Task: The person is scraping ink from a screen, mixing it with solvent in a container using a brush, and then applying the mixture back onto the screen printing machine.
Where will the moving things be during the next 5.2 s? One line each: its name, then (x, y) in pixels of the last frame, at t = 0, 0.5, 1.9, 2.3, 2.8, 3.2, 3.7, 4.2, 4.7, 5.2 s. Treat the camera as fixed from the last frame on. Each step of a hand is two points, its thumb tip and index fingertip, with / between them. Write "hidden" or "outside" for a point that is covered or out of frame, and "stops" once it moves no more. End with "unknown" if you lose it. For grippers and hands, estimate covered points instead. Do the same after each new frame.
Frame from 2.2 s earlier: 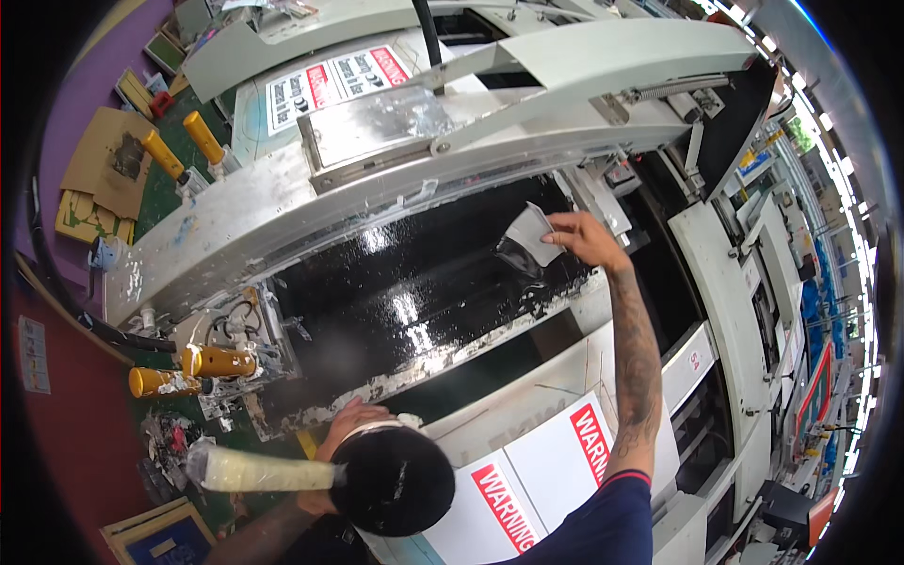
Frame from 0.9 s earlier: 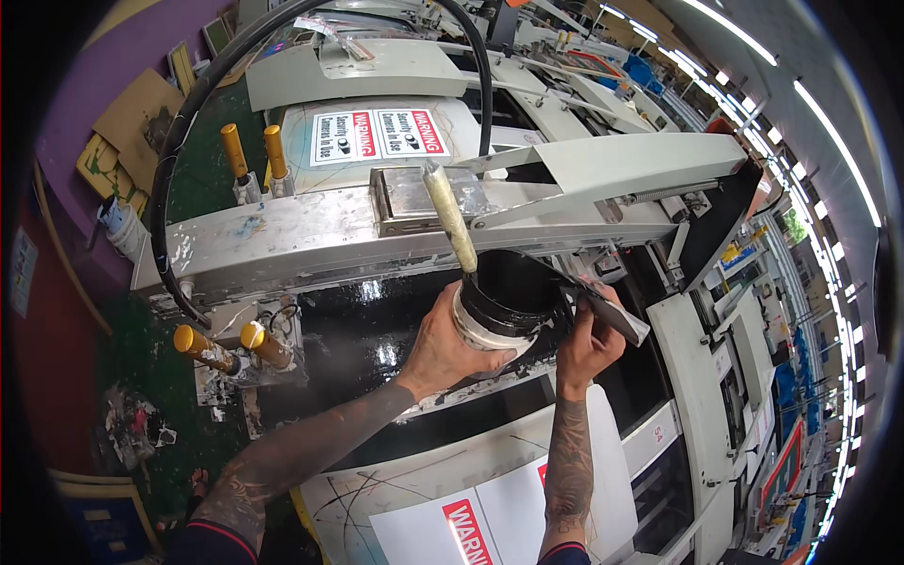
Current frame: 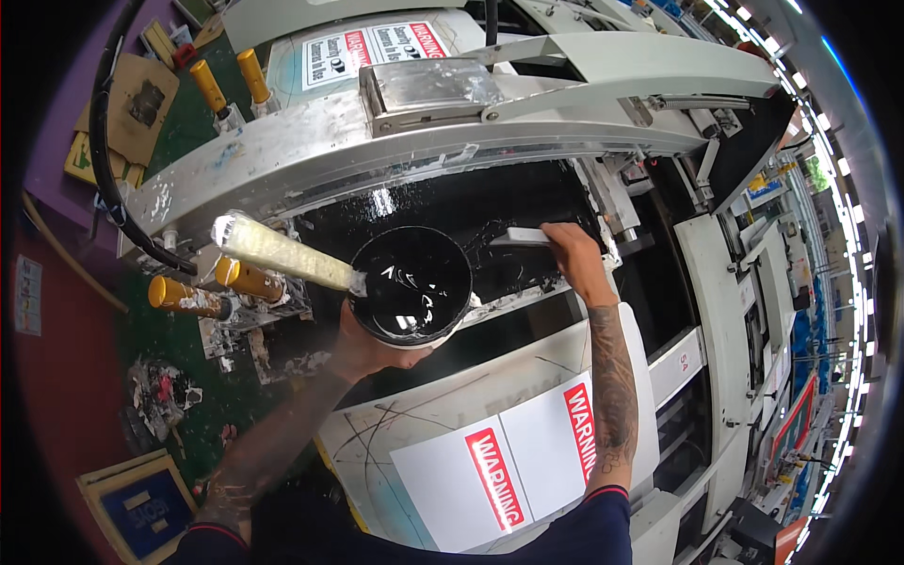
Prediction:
black ink tub with stirring stick: (411, 288) (375, 321) (461, 237) (482, 226) (495, 239) (459, 256) (506, 283) (236, 465) (56, 394) (49, 392)
gray ink scraper card: (523, 237) (476, 246) (572, 188) (620, 228) (638, 219) (654, 210) (710, 305) (744, 459) hidden (88, 301)
left hand: (380, 292)/(428, 289) (392, 386)/(381, 334) (475, 291)/(428, 232) (494, 291)/(449, 214) (503, 324)/(457, 216) (480, 330)/(433, 239) (509, 423)/(448, 230) (293, 558)/(200, 388) (98, 486)/(60, 359) (80, 460)/(47, 372)
right hand: (556, 241)/(550, 226) (509, 237)/(495, 227) (568, 197)/(573, 181) (585, 213)/(594, 196) (564, 232)/(569, 216) (637, 223)/(650, 204) (670, 280)/(697, 257) (687, 509)/(779, 454) unknown

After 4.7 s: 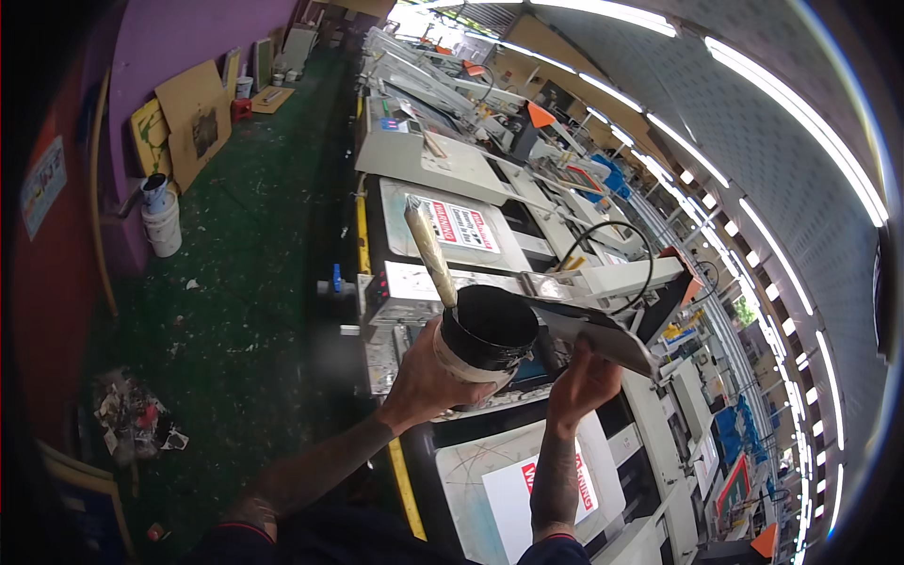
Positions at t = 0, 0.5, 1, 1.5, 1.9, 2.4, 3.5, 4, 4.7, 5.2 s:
black ink tub with stirring stick: (484, 333) (379, 333) (348, 341) (340, 326) (323, 333) (278, 352) (288, 352) (295, 350) (285, 354) (277, 351)
gray ink scraper card: (596, 333) (483, 309) (485, 308) (439, 305) (423, 290) (437, 288) (397, 294) (406, 276) (355, 300) (389, 301)
left hand: (493, 392)/(467, 321) (393, 401)/(365, 318) (362, 394)/(338, 329) (355, 384)/(326, 317) (343, 392)/(311, 315) (313, 405)/(303, 369) (312, 400)/(277, 338) (313, 404)/(274, 331) (304, 404)/(270, 339) (300, 400)/(277, 345)
right hand: (579, 338)/(594, 326) (487, 332)/(492, 321) (481, 320)/(488, 310) (450, 307)/(451, 285) (467, 301)/(454, 275) (442, 313)/(446, 302) (413, 309)/(417, 287) (396, 288)/(395, 261) (385, 290)/(377, 263) (422, 305)/(420, 280)

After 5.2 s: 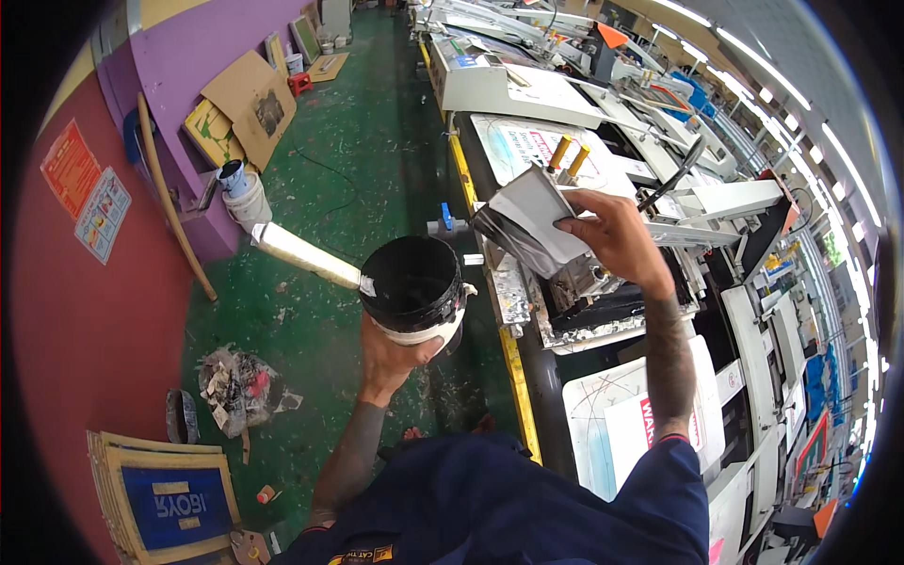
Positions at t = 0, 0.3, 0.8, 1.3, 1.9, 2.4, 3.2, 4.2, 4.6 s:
black ink tub with stirring stick: (412, 291) (430, 297) (453, 305) (405, 299) (404, 334) (438, 357) (419, 382) (509, 362) (495, 362)
gray ink scraper card: (528, 223) (568, 218) (541, 225) (549, 299) (575, 318) (689, 329) (723, 345) (703, 325) (719, 331)
left hand: (441, 338)/(410, 284) (457, 346)/(432, 294) (467, 357)/(443, 294) (427, 350)/(406, 303) (418, 373)/(396, 336) (448, 395)/(444, 369) (426, 405)/(422, 391) (350, 486)/(341, 479) (398, 413)/(395, 403)
right hand: (564, 224)/(557, 199) (575, 230)/(574, 205) (557, 240)/(550, 213) (570, 309)/(566, 292) (581, 327)/(579, 318) (691, 335)/(688, 320) (723, 347)/(724, 344) (705, 329)/(697, 321) (718, 338)/(713, 328)

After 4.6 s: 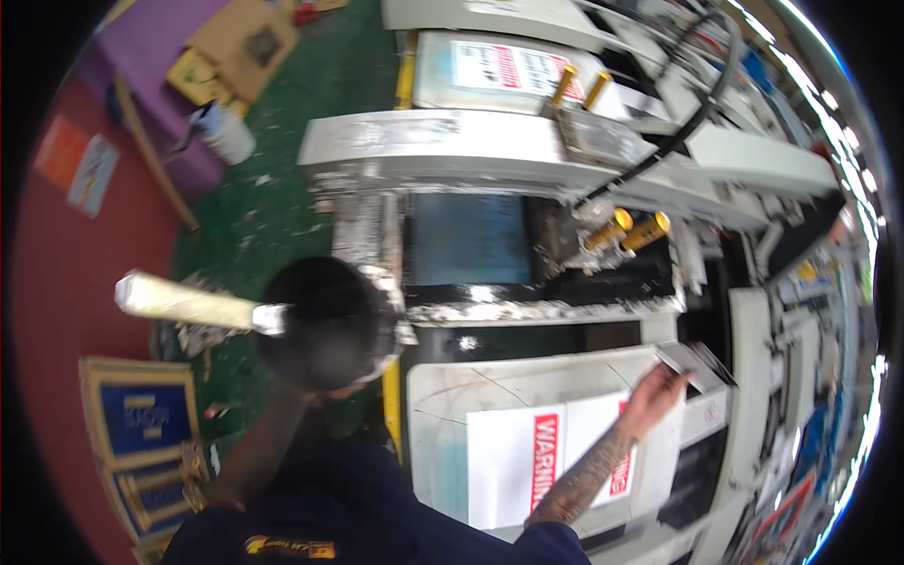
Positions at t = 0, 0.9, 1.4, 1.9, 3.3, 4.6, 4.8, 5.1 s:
black ink tub with stirring stick: (329, 325) (325, 326) (290, 356) (311, 402) (565, 305) (614, 333) (559, 330) (460, 302)
gray ink scraper card: (695, 367) (707, 400) (666, 281) (528, 268) (633, 229) (721, 321) (698, 310) (688, 275)
left hand: (200, 358)/(190, 349) (265, 321)/(258, 312) (255, 337)/(251, 331) (279, 338)/(280, 332) (569, 351)/(548, 283) (571, 419)/(583, 277) (515, 420)/(531, 285) (454, 390)/(437, 268)
right hand: (689, 377)/(688, 358) (702, 408)/(704, 389) (668, 301)/(674, 293) (554, 263)/(546, 259) (640, 237)/(642, 229) (689, 307)/(703, 295) (663, 314)/(680, 294) (678, 299)/(699, 280)

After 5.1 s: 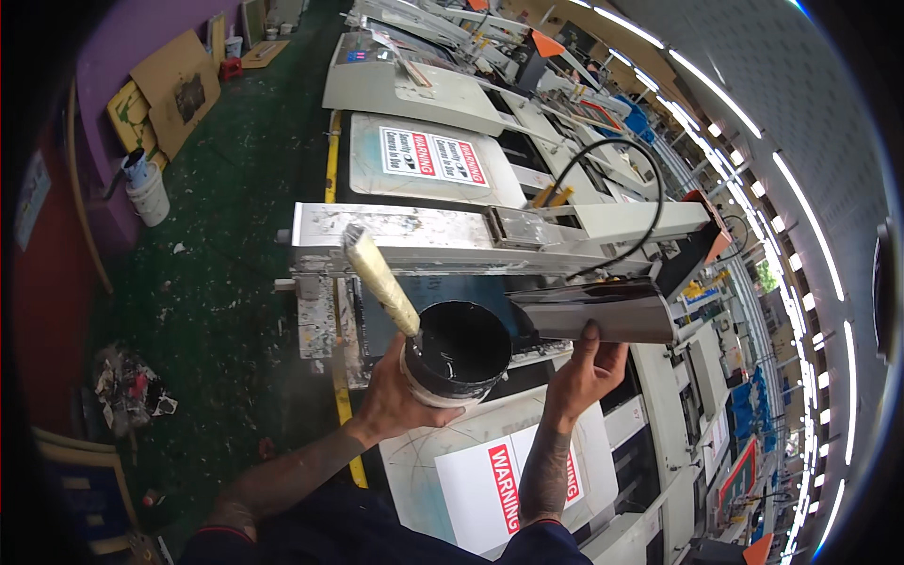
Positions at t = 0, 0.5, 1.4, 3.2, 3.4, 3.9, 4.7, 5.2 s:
black ink tub with stirring stick: (458, 355) (424, 335) (279, 416) (350, 376) (377, 345) (256, 353) hidden hidden
gray ink scraper card: (596, 314) (531, 338) (476, 411) (428, 312) (464, 293) (368, 365) (55, 373) hidden
left hand: (463, 416)/(437, 333) (438, 397)/(402, 318) (307, 465)/(304, 430) (368, 408)/(354, 366) (393, 380)/(365, 339) (278, 414)/(240, 335) unknown
right hand: (593, 327)/(602, 315) (510, 326)/(523, 313) (472, 409)/(474, 401) (445, 316)/(443, 306) (473, 306)/(475, 298) (335, 356)/(344, 328) (66, 386)/(60, 377) unknown

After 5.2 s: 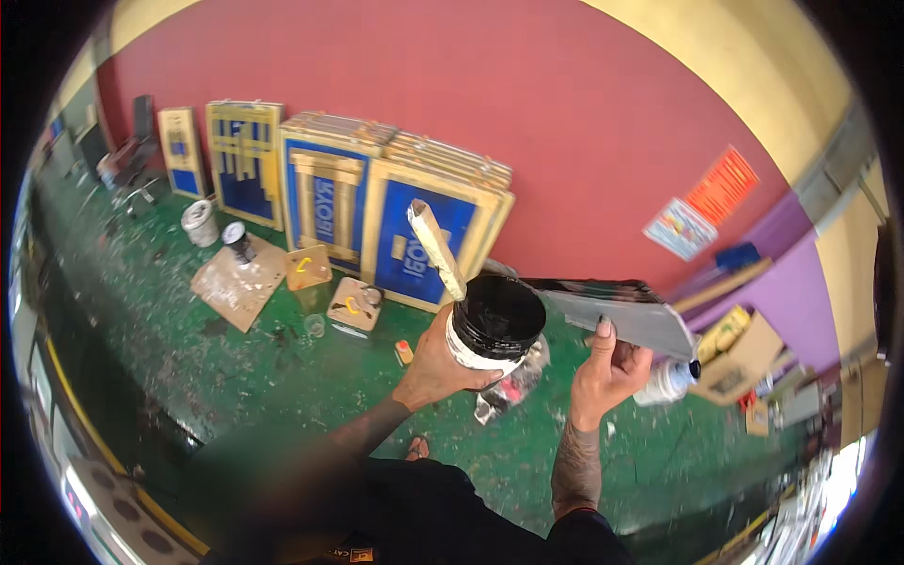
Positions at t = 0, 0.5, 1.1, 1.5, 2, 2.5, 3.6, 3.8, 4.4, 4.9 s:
black ink tub with stirring stick: (494, 325) (426, 266) (356, 259) (296, 242) (263, 248) (265, 248) (219, 291) (218, 290) (216, 289) (216, 279)
gray ink scraper card: (619, 314) (470, 228) (428, 192) (358, 223) (310, 209) (275, 199) (429, 270) (450, 186) (455, 167) (473, 165)
left hand: (499, 375)/(473, 303) (449, 311)/(399, 258) (370, 297)/(337, 253) (307, 284)/(285, 238) (274, 283)/(254, 244) (275, 280)/(253, 243) (238, 306)/(226, 294) (226, 298)/(213, 297) (228, 294)/(217, 305) (195, 283)/(218, 277)
right hand: (604, 322)/(620, 309) (489, 247)/(490, 230) (435, 216)/(453, 200) (386, 238)/(391, 221) (343, 231)/(346, 213) (308, 217)/(311, 199) (448, 271)/(458, 264) (469, 203)/(475, 201) (459, 187)/(474, 189) (454, 213)/(467, 215)

